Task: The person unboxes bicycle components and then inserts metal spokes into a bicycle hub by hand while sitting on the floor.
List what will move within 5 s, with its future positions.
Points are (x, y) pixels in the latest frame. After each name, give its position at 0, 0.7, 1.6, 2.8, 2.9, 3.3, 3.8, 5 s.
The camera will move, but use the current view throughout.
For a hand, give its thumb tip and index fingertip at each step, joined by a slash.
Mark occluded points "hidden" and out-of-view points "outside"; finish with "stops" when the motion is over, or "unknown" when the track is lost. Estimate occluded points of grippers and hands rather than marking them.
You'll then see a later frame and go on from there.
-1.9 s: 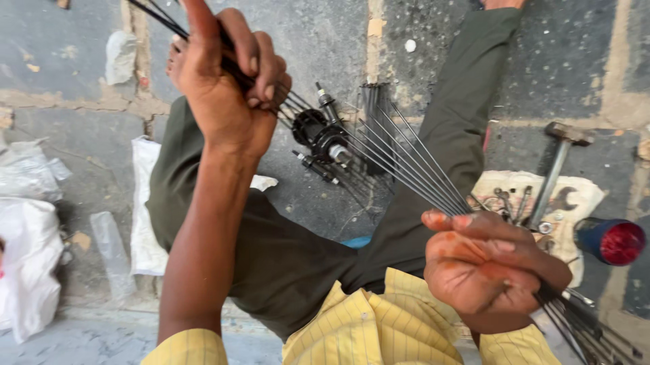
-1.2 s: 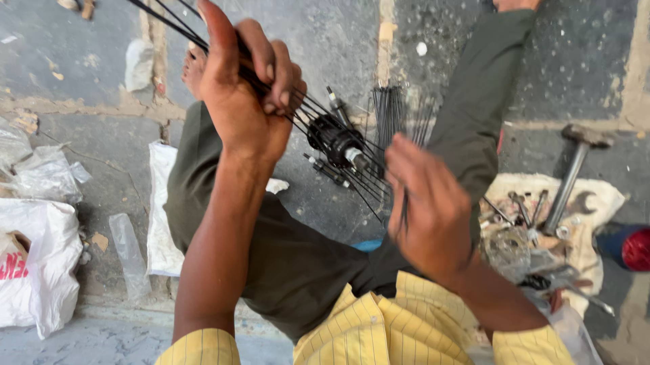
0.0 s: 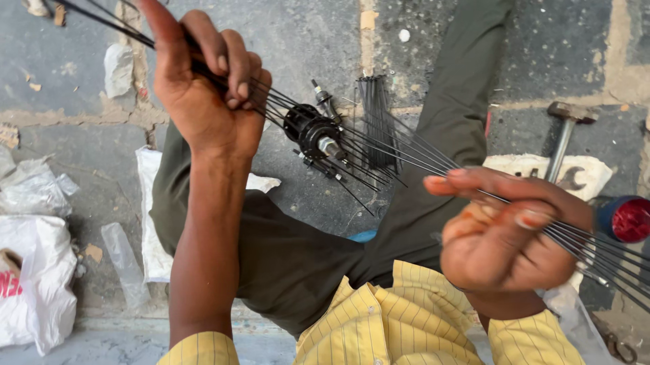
black bicycle hub with spokes: (312, 131) (310, 126) (314, 106) (315, 99) (312, 100) (315, 99) (312, 101) (320, 108)
bunch of black metal spokes: (503, 203) hidden (482, 113) (396, 109) (455, 140) (441, 134) hidden hidden
left hand: (136, 15)/(215, 79) (144, 23)/(215, 78) (159, 21)/(197, 56) (158, 29)/(201, 57) (161, 29)/(201, 56) (163, 32)/(201, 54) (154, 33)/(205, 56) (185, 34)/(219, 54)
right hand: (538, 202)/(508, 174) (398, 134)/(380, 124) (518, 99)/(514, 84) (424, 111)/(438, 88) (456, 119)/(465, 95) (475, 122)/(471, 102) (405, 121)/(409, 107) (370, 142)/(372, 94)

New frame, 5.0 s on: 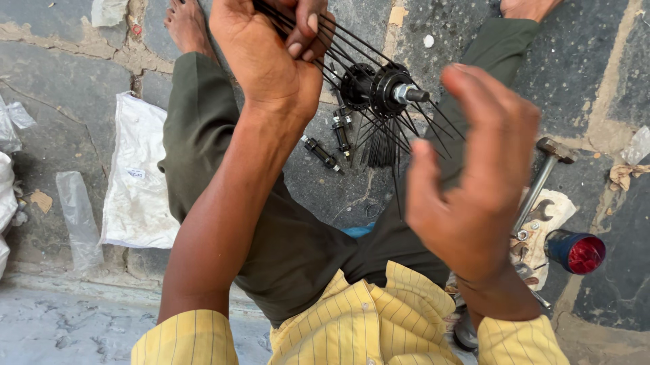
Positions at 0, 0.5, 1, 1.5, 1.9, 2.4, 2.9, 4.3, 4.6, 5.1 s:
black bicycle hub with spokes: (375, 88) (322, 85) (352, 68) (351, 90) (349, 87) (355, 93) (358, 93) (355, 80) (355, 87) (356, 108)
single black metal spoke: hidden hidden (466, 76) (504, 149) (497, 138) (486, 140) hidden hidden hidden hidden
small bunch of black metal spokes: hidden hidden hidden hidden hidden hidden hidden (430, 99) (535, 104) (504, 201)
left hand: outside/(286, 2) outside/(243, 41) outside/(289, 24) outside/(306, 29) outside/(309, 27) outside/(309, 28) outside/(302, 28) outside/(289, 26) outside/(293, 25) outside/(308, 30)
right hand: (431, 132)/(463, 84) (403, 107)/(404, 104) (466, 85)/(469, 81) (446, 133)/(467, 127) (452, 118)/(472, 111) (425, 113)/(448, 100) (415, 87)/(417, 90) (427, 94)/(429, 99) (537, 119)/(533, 109) (609, 242)/(566, 211)

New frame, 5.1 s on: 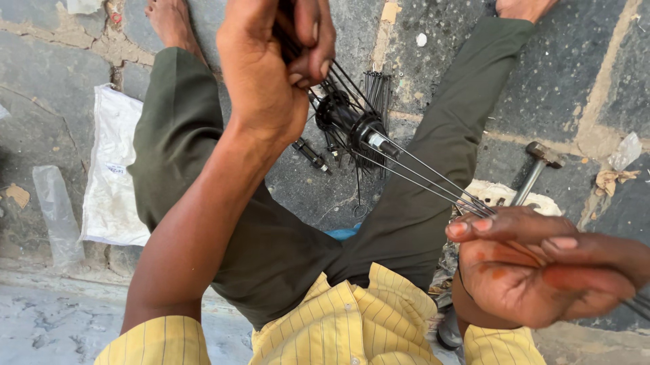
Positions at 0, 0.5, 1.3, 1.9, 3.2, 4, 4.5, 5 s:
black bicycle hub with spokes: (349, 123) (343, 126) (349, 129) (349, 125) (351, 159) (350, 102) (359, 117) (368, 115)
small bunch of black metal spokes: (498, 223) (448, 250) (454, 249) (434, 254) hidden hidden hidden hidden
left hand: outside/(300, 37) outside/(293, 37) outside/(295, 45) outside/(291, 49) (358, 59)/(317, 118) (408, 37)/(399, 20) (372, 64)/(360, 52) (385, 84)/(375, 74)
right hand: (601, 272)/(560, 240) (508, 353)/(491, 297) (521, 323)/(493, 284) (475, 326)/(465, 287) (386, 49)/(336, 7) unknown

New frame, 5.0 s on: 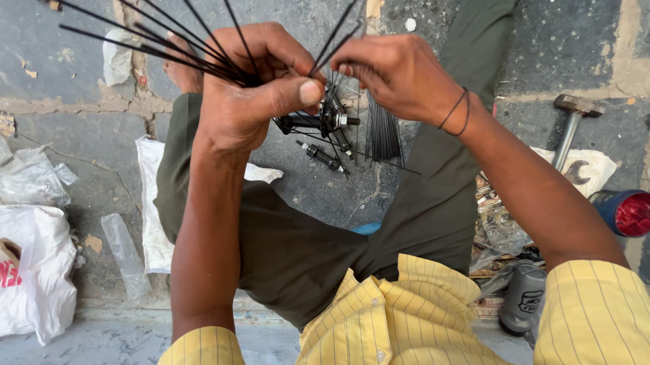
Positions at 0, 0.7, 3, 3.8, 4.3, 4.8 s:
black bicycle hub with spokes: (307, 121) (297, 97) (292, 105) (291, 111) (294, 108) (286, 104)
left hand: (311, 89)/(303, 82) (283, 23)/(259, 20) (314, 26)/(315, 14) outside/(223, 50) (135, 4)/(195, 43) (216, 12)/(245, 57)
right hand: (348, 68)/(336, 62) (366, 101)/(369, 83) (352, 27)/(359, 39) (328, 111)/(336, 106) (323, 107)/(339, 95) (341, 113)/(345, 100)

